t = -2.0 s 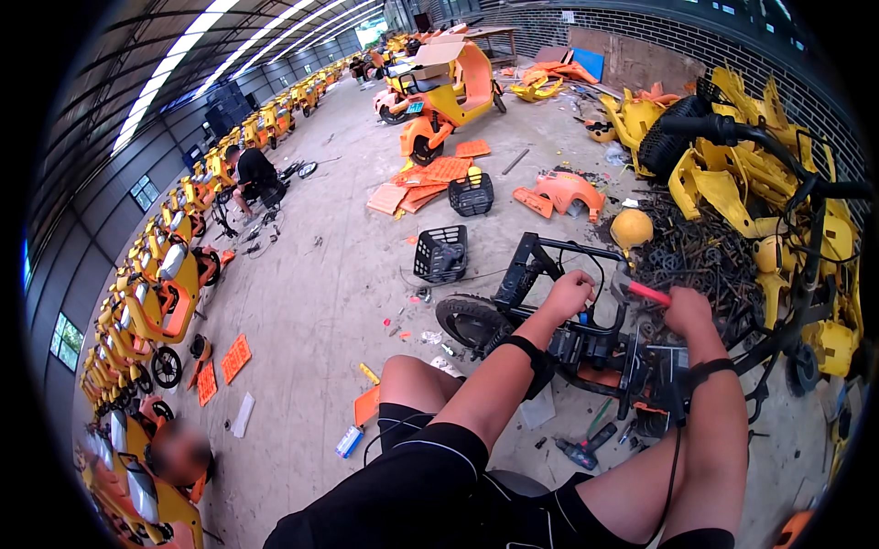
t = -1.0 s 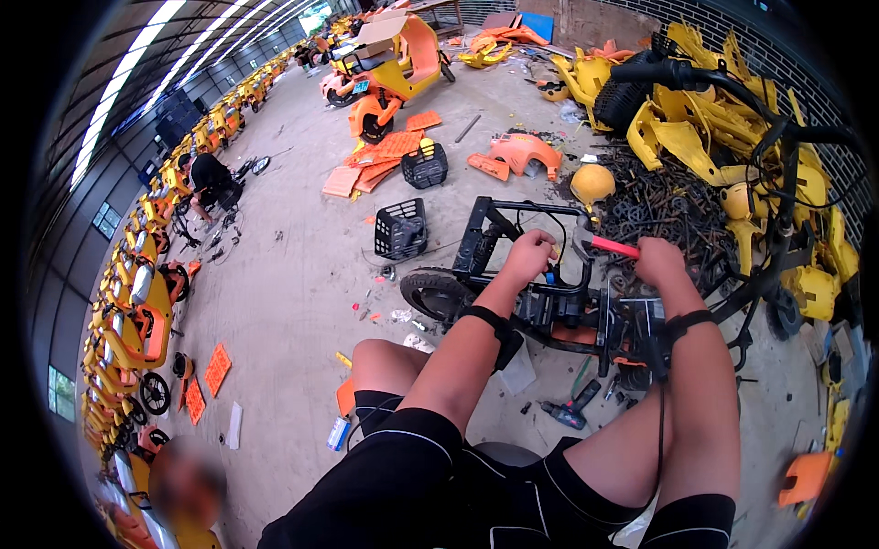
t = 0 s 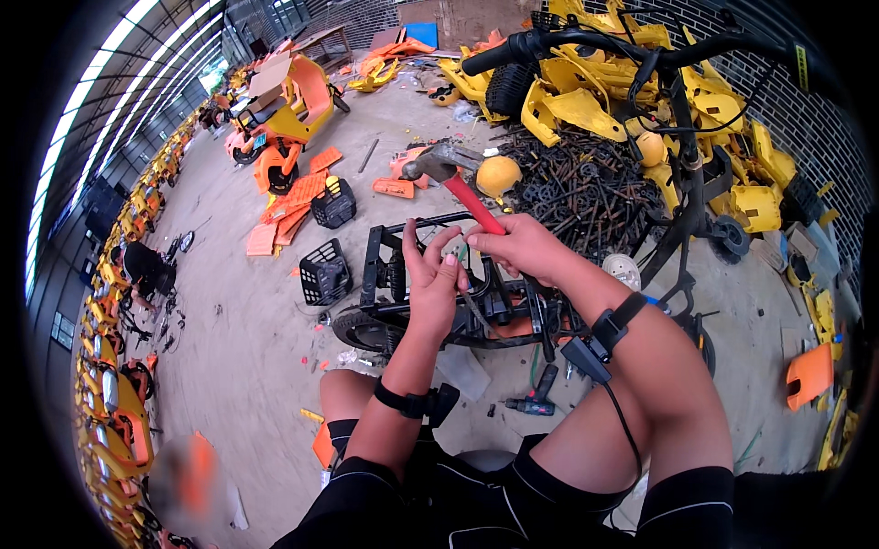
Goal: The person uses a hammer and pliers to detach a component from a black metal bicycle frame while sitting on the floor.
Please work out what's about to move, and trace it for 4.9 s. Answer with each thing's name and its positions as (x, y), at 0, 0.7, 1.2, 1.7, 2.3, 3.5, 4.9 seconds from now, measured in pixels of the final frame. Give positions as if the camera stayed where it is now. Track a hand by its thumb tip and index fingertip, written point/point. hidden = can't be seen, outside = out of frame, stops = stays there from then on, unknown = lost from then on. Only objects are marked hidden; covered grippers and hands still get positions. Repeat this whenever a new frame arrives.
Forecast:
red-handled claw hammer: (470, 200) (457, 232) (446, 246) (453, 261) (485, 298) (429, 302) (485, 322)
small metal part with grey cord: (457, 255) (455, 269) (445, 305) (437, 331) (426, 322) (359, 286) (373, 267)
left hand: (453, 254)/(414, 221) (456, 273)/(429, 222) (443, 302)/(468, 306) (430, 330)/(446, 331) (420, 322)/(430, 320) (361, 293)/(358, 285) (369, 275)/(372, 267)
right hand: (472, 241)/(471, 244) (455, 272)/(454, 274) (447, 292)/(450, 290) (462, 294)/(474, 294) (493, 326)/(494, 329) (440, 338)/(441, 324) (486, 341)/(491, 337)

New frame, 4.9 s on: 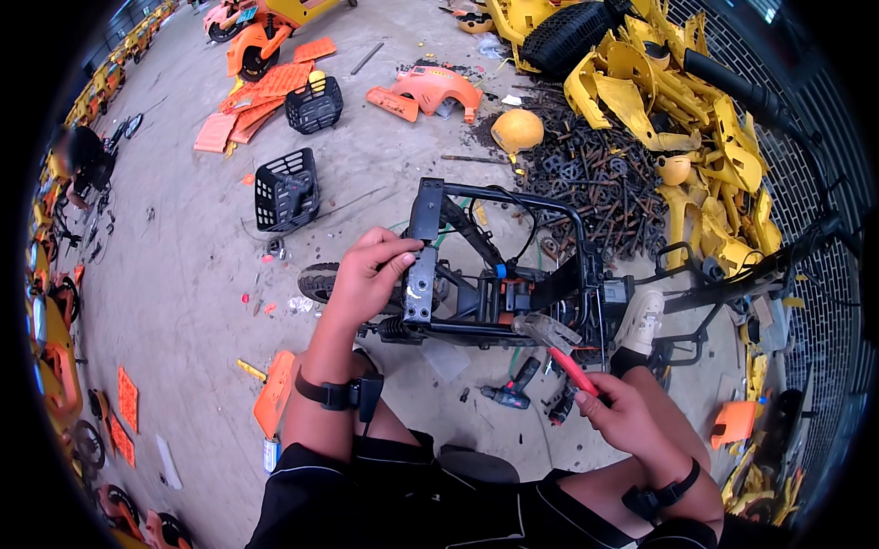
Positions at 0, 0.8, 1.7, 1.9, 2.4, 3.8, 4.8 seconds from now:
red-handled claw hammer: (573, 369) (569, 362) (565, 357) (567, 361) (566, 358) (720, 339) (717, 341)
small metal part with grey cord: (420, 247) (414, 248) (404, 286) (408, 287) (387, 291) (471, 376) (563, 261)
left hand: (412, 258)/(418, 245) (410, 257)/(409, 245) (407, 289)/(407, 279) (407, 288)/(404, 279) (396, 290)/(394, 288) (487, 385)/(480, 382) (572, 268)/(563, 247)
right hand: (578, 399)/(574, 387) (562, 396)/(559, 391) (567, 422)/(568, 409) (567, 420)/(568, 406) (568, 425)/(567, 409) (729, 335)/(715, 339) (730, 329)/(704, 343)

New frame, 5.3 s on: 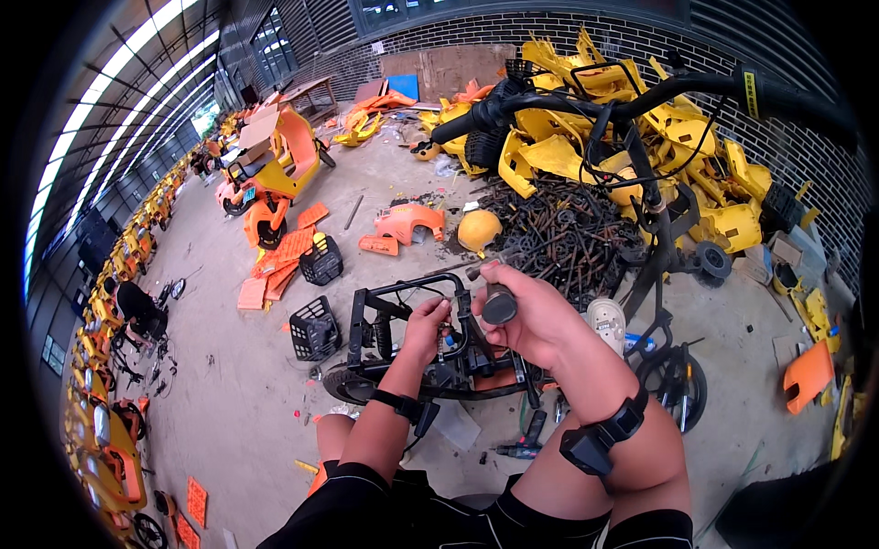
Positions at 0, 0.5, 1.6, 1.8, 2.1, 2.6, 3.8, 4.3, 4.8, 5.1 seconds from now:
red-handled claw hammer: (493, 291) (537, 258) (496, 293) (492, 272) (514, 219) (501, 263) (486, 301) stops
small metal part with grey cord: (446, 307) (444, 304) (454, 303) (452, 301) (433, 296) (450, 288) (458, 299) stops
left hand: (445, 303)/(449, 301) (444, 301)/(450, 298) (453, 304)/(456, 298) (449, 304)/(453, 296) (432, 294)/(437, 286) (444, 296)/(448, 281) (459, 301)/(455, 297) stops
right hand: (485, 268)/(479, 289) (523, 245)/(519, 253) (488, 277)/(489, 279) (481, 277)/(480, 280) (484, 286)/(484, 257) (501, 308)/(498, 306) (509, 348)/(509, 348) stops

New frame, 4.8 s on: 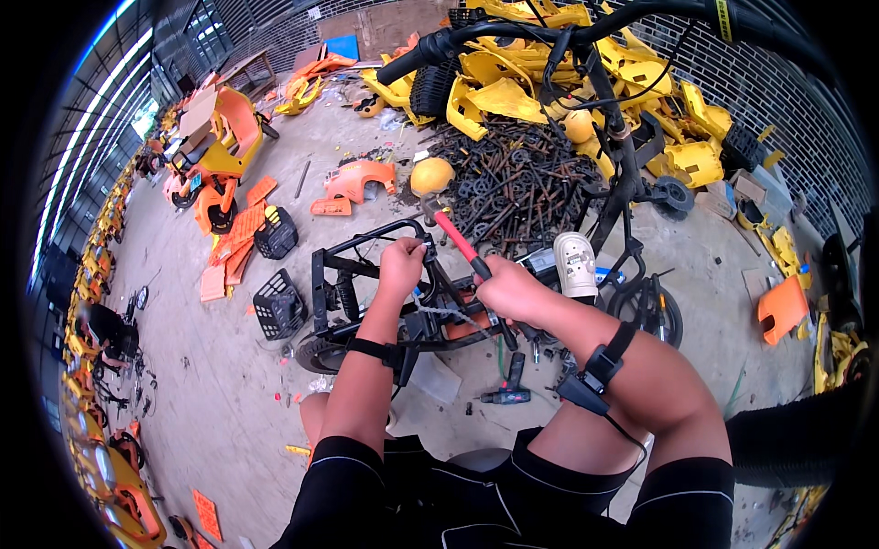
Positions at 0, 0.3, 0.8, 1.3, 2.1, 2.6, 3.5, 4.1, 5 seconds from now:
red-handled claw hammer: (457, 237) (456, 244) (449, 241) (504, 192) (437, 200) (433, 213) (452, 231) (466, 260) (493, 380)
small metal part with grey cord: (424, 246) (425, 246) (424, 246) (380, 257) (365, 263) (373, 277) (359, 268) (382, 276) hidden
left hand: (423, 247)/(419, 245) (424, 247)/(419, 244) (424, 247)/(421, 245) (379, 258)/(380, 251) (373, 260)/(370, 251) (374, 269)/(378, 272) (358, 264)/(373, 270) (386, 279)/(383, 281) (384, 271)/(382, 277)
right hand: (482, 288)/(483, 288) (482, 289)/(485, 291) (475, 285)/(479, 290) (504, 239)/(506, 242) (448, 248)/(447, 246) (448, 258)/(447, 260) (456, 257)/(454, 258) (479, 280)/(478, 286) (505, 401)/(506, 406)

